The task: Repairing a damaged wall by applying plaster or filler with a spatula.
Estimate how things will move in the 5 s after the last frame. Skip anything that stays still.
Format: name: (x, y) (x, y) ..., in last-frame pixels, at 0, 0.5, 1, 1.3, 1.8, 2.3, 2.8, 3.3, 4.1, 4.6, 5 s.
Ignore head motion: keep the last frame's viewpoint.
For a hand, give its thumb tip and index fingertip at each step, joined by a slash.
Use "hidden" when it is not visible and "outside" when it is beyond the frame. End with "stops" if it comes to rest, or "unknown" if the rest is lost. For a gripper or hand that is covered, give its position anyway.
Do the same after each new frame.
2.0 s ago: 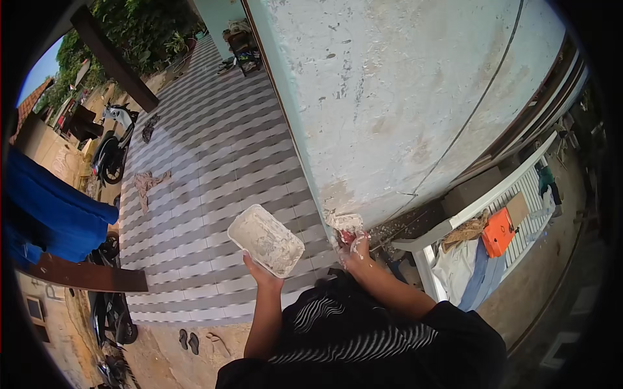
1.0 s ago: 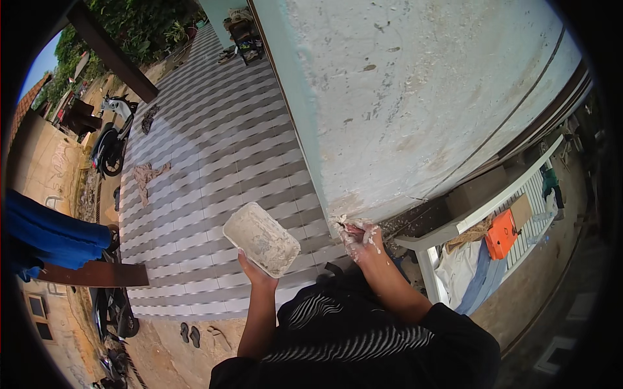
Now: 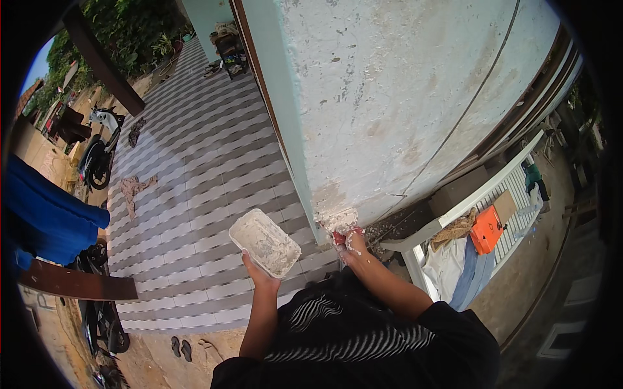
red plaster-covered spatula: (340, 225) (341, 222) (340, 218) (348, 207) (347, 225) (338, 218) (342, 203) (346, 223) (335, 207) (344, 228) (329, 235)
right hand: (340, 227)/(339, 218) (337, 226)/(339, 217) (339, 223)/(339, 213) (352, 207)/(348, 196) (353, 225)/(349, 218) (343, 214)/(336, 213) (355, 199)/(340, 199) (352, 227)/(348, 218) (344, 204)/(334, 203) (354, 228)/(344, 219) (331, 235)/(323, 230)

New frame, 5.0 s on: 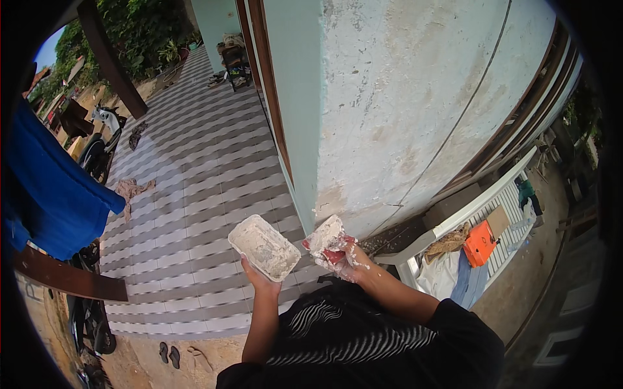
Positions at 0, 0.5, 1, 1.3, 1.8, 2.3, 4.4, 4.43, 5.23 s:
red plaster-covered spatula: (328, 239) (316, 235) (321, 233) (335, 234) (335, 215) (347, 228) (343, 220) stops
right hand: (331, 239)/(323, 234) (319, 237)/(312, 233) (328, 238)/(322, 232) (344, 234)/(335, 228) (348, 202)/(337, 205) (364, 222)/(350, 224) (352, 221)/(345, 218) (350, 220)/(345, 216) (347, 221)/(339, 217)

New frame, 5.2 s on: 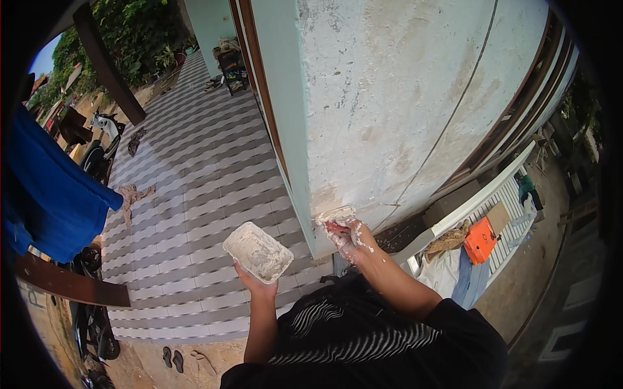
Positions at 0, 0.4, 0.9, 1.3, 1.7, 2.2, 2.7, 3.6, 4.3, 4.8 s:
white plastic plaster tub: hidden (259, 251) (259, 254) (261, 254) (263, 255) (259, 257) (262, 257) (268, 256) (265, 260) (263, 263)
red plaster-covered spatula: (337, 219) (338, 204) (332, 225) (343, 207) (345, 237) (347, 216) (331, 213) (326, 226) (321, 223) (330, 239)
right hand: (344, 222)/(336, 218) (355, 206)/(341, 200) (336, 223)/(331, 219) (360, 209)/(352, 203) (353, 238)/(349, 233) (362, 224)/(357, 214) (347, 219)/(337, 212) (341, 235)/(335, 231) (332, 230)/(327, 227) (337, 244)/(335, 237)

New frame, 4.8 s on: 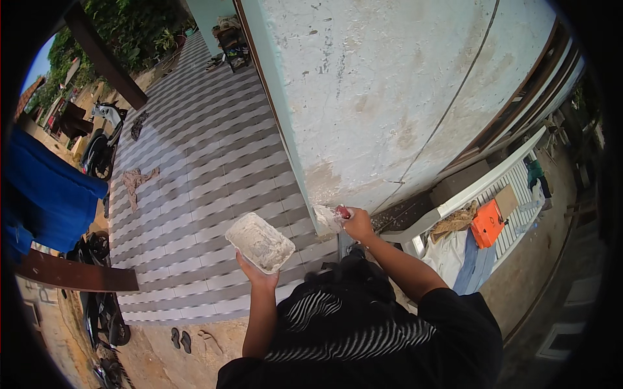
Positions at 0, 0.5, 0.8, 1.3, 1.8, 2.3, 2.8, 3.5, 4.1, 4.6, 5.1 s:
red plaster-covered spatula: (331, 217) (331, 222) (331, 220) (328, 218) (324, 220) (321, 220) (325, 216) (330, 208) (328, 218) (324, 215) (326, 204)
right hand: (337, 222)/(336, 215) (336, 224)/(334, 219) (333, 221)/(333, 216) (328, 218)/(327, 211) (328, 223)/(327, 216) (323, 218)/(324, 212) (323, 214)/(325, 208) (335, 211)/(334, 204) (329, 215)/(329, 210) (324, 213)/(323, 208) (332, 208)/(332, 201)

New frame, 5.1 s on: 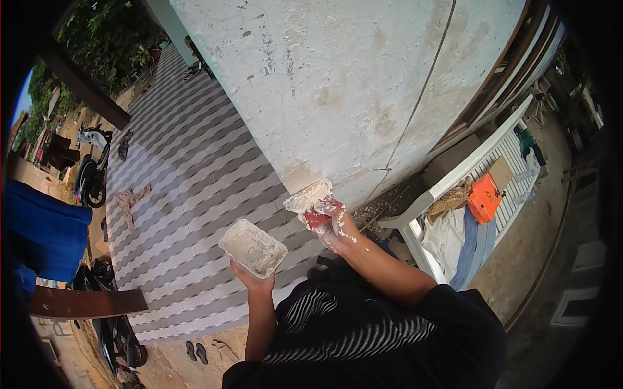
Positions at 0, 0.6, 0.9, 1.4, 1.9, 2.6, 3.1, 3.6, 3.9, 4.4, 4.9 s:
red plaster-covered spatula: (312, 202) (309, 207) (309, 193) (322, 215) (321, 201) (324, 217) (313, 204) (323, 199) (309, 212) (308, 205) (343, 180)
right hand: (318, 206)/(318, 199) (312, 200)/(308, 199) (319, 189)/(311, 186) (332, 210)/(324, 204) (328, 202)/(326, 194) (335, 214)/(329, 207) (321, 207)/(319, 199) (337, 204)/(330, 193) (313, 216)/(312, 210) (316, 208)/(314, 202) (353, 191)/(346, 178)

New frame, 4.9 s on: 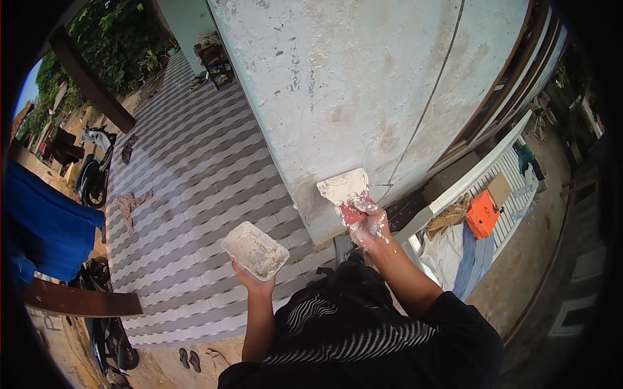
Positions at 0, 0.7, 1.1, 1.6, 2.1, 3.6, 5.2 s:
white plastic plaster tub: (251, 251) (248, 253) (254, 250) (257, 242) (263, 243) (272, 225) (248, 255)
red plaster-covered spatula: (347, 193) (314, 212) (334, 214) (310, 227) (313, 221) (322, 227) (317, 221)
right hand: (356, 204)/(350, 191) (320, 210)/(317, 203) (347, 218)/(338, 211) (316, 230)/(313, 222) (324, 230)/(319, 219) stops

